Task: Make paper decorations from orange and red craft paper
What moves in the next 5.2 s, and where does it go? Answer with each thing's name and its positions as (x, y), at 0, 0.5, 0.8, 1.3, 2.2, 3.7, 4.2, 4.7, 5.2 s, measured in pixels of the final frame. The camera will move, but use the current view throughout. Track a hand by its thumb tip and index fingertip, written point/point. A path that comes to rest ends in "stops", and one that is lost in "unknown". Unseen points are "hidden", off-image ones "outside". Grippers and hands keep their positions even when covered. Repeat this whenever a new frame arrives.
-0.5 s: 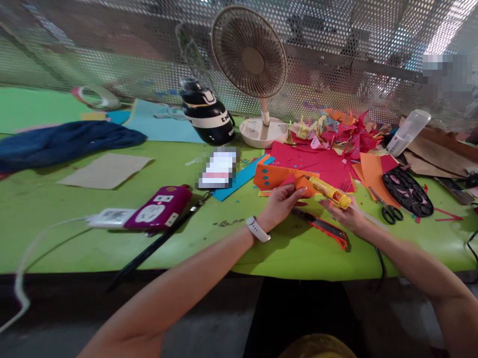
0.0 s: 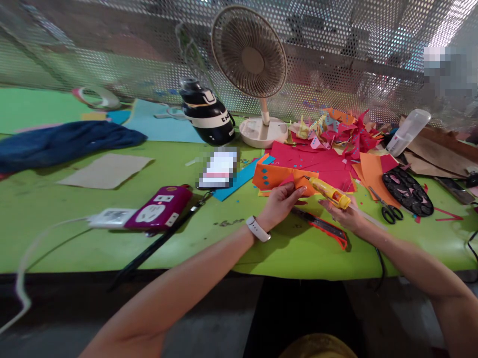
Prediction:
orange paper strip with blue dots: (285, 178) (281, 174) (261, 164) (262, 165) (251, 163) (252, 163) (253, 163) (254, 163) (257, 166)
yellow hot glue gun: (331, 193) (355, 179) (380, 189) (406, 196) (408, 202) stops
metal tweezers: (339, 204) (339, 204) (339, 204) (339, 204) (349, 188) (310, 154) stops
left hand: (308, 190)/(300, 197) (304, 184)/(296, 192) (287, 170)/(286, 170) (286, 170)/(284, 171) (274, 164)/(272, 166) (274, 163)/(273, 165) (276, 165)/(273, 166) (277, 166)/(274, 165) (280, 168)/(274, 171)
right hand: (319, 205)/(325, 206) (341, 187)/(351, 190) (370, 196)/(379, 188) (403, 207)/(406, 195) (343, 186)/(338, 185) (299, 153)/(301, 160) (301, 151)/(303, 159) stops

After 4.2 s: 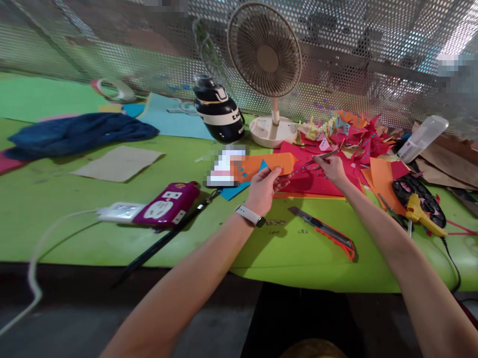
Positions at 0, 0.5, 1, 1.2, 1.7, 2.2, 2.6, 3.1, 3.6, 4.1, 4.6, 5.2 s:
orange paper strip with blue dots: (263, 164) (264, 164) (266, 167) (266, 166) (281, 174) (282, 172) (281, 171) (281, 171) (283, 171) (287, 173) stops
metal tweezers: (321, 157) (321, 157) (322, 158) (327, 153) (325, 159) (329, 165) (329, 167) (328, 168) (330, 169) (338, 164) stops
left hand: (286, 167)/(282, 168) (287, 168)/(283, 167) (290, 171)/(282, 173) (290, 172)/(284, 174) (304, 180)/(302, 182) (303, 180)/(302, 181) (301, 176)/(302, 179) (304, 177)/(302, 182) (306, 179)/(302, 185) (309, 183)/(309, 183) (308, 184)/(307, 184) (308, 185)/(304, 188)
right hand: (311, 154)/(312, 161) (312, 154)/(312, 161) (313, 154)/(314, 161) (317, 149)/(318, 158) (315, 158)/(314, 162) (324, 161)/(321, 166) (327, 159)/(323, 165) (327, 161)/(324, 167) (327, 161)/(326, 167) (331, 158)/(330, 162) stops

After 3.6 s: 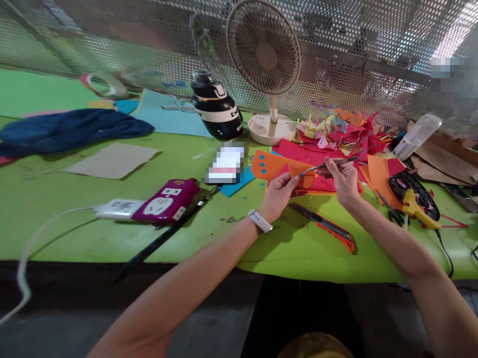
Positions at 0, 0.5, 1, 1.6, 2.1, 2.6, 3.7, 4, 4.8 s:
metal tweezers: (330, 164) (337, 159) stops
left hand: (306, 175)/(302, 181) (309, 179)/(308, 179) (308, 180)/(307, 180) (308, 180)/(304, 184) (308, 181)/(307, 182) (308, 180)/(309, 175) stops
right hand: (327, 157)/(325, 163) (331, 154)/(329, 158) (335, 151)/(332, 158) (334, 153)/(332, 160) (333, 153)/(330, 160) (336, 151)/(333, 156) (335, 152)/(332, 158) stops

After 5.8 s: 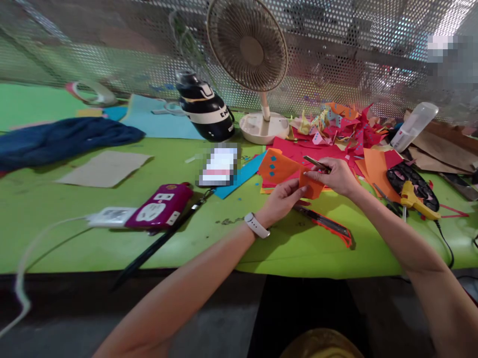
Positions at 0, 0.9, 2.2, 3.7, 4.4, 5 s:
yellow hot glue gun: (414, 200) (414, 200) (414, 200) (414, 200) (412, 199) (432, 181)
metal tweezers: (317, 164) (328, 150) (323, 163) (344, 172) (351, 191) (351, 191)
left hand: (311, 189)/(313, 188) (306, 183)/(307, 181) (308, 186)/(310, 184) (308, 184)/(310, 179) (307, 183)/(305, 179) (307, 182)/(305, 180)
right hand: (302, 173)/(312, 175) (316, 163)/(322, 166) (304, 175)/(320, 173) (341, 174)/(344, 175) (417, 212)/(414, 197) (413, 189)/(415, 187)

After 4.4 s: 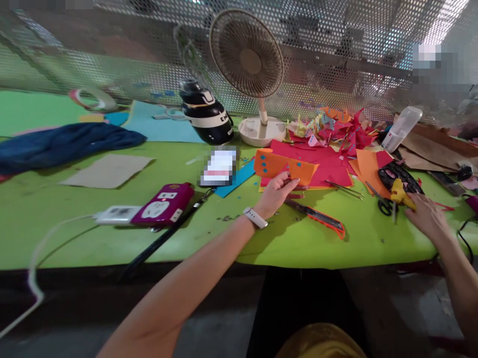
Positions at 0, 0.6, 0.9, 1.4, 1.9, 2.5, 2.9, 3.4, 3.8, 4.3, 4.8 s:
orange paper strip with blue dots: (284, 166) (285, 167) (285, 166) (285, 167) (284, 167) (283, 167) (284, 166) (284, 167) (283, 166) (277, 165) (264, 160)
yellow hot glue gun: (402, 195) (416, 177) (368, 162) (326, 181) (327, 181) (328, 182) (328, 182) (329, 182) (367, 172) (400, 184) (405, 193)
small blue paper dot: (300, 165) (299, 165) (299, 163) (299, 165) (300, 165) (300, 164) (300, 165) (300, 165) (296, 164) (292, 161) (276, 153)
left hand: (302, 180)/(301, 178) (303, 180)/(301, 179) (303, 180)/(299, 181) (304, 181)/(298, 184) (304, 182)/(304, 180) (303, 182)/(304, 178) (304, 182)/(304, 180) (303, 181)/(303, 181) (301, 179)/(300, 179) (297, 176)/(295, 177) (284, 167)/(281, 168)
right hand: (407, 207)/(404, 193) (402, 185)/(403, 183) (352, 175)/(353, 174) (316, 192)/(316, 189) (316, 192)/(315, 186) (316, 191)/(314, 181) (316, 191)/(314, 181) (318, 191)/(315, 185) (353, 183)/(351, 174) (400, 193)/(403, 178) (367, 188)/(366, 184)

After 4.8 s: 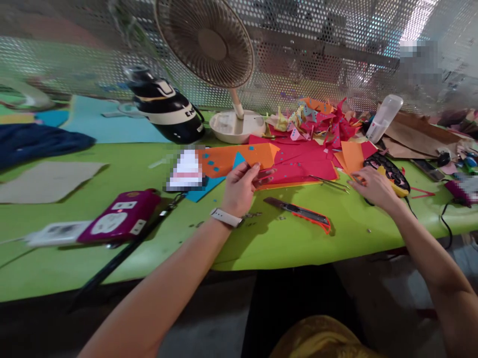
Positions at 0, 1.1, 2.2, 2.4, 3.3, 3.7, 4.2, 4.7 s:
orange paper strip with blue dots: (238, 157) (231, 154) (214, 152) (212, 152) (218, 154) (227, 155) (232, 155) (234, 155)
metal tweezers: (335, 185) hidden (330, 183) (317, 165) (323, 148) (302, 115) (289, 122) (289, 123)
small blue paper dot: (252, 149) (243, 144) (230, 141) (226, 141) (232, 144) (240, 147) (244, 147) (245, 147)
left hand: (262, 164)/(259, 166) (256, 159)/(253, 162) (245, 155)/(243, 157) (240, 154)/(239, 156) (245, 156)/(246, 160) (252, 158)/(251, 164) (255, 158)/(256, 161) (255, 158)/(257, 162)
right hand: (352, 180)/(352, 176) (287, 166)/(294, 156) (321, 176)/(320, 176) (318, 165)/(316, 160) (325, 163)/(331, 170) (299, 124)/(297, 127) (291, 130)/(288, 132) (289, 132)/(287, 133)

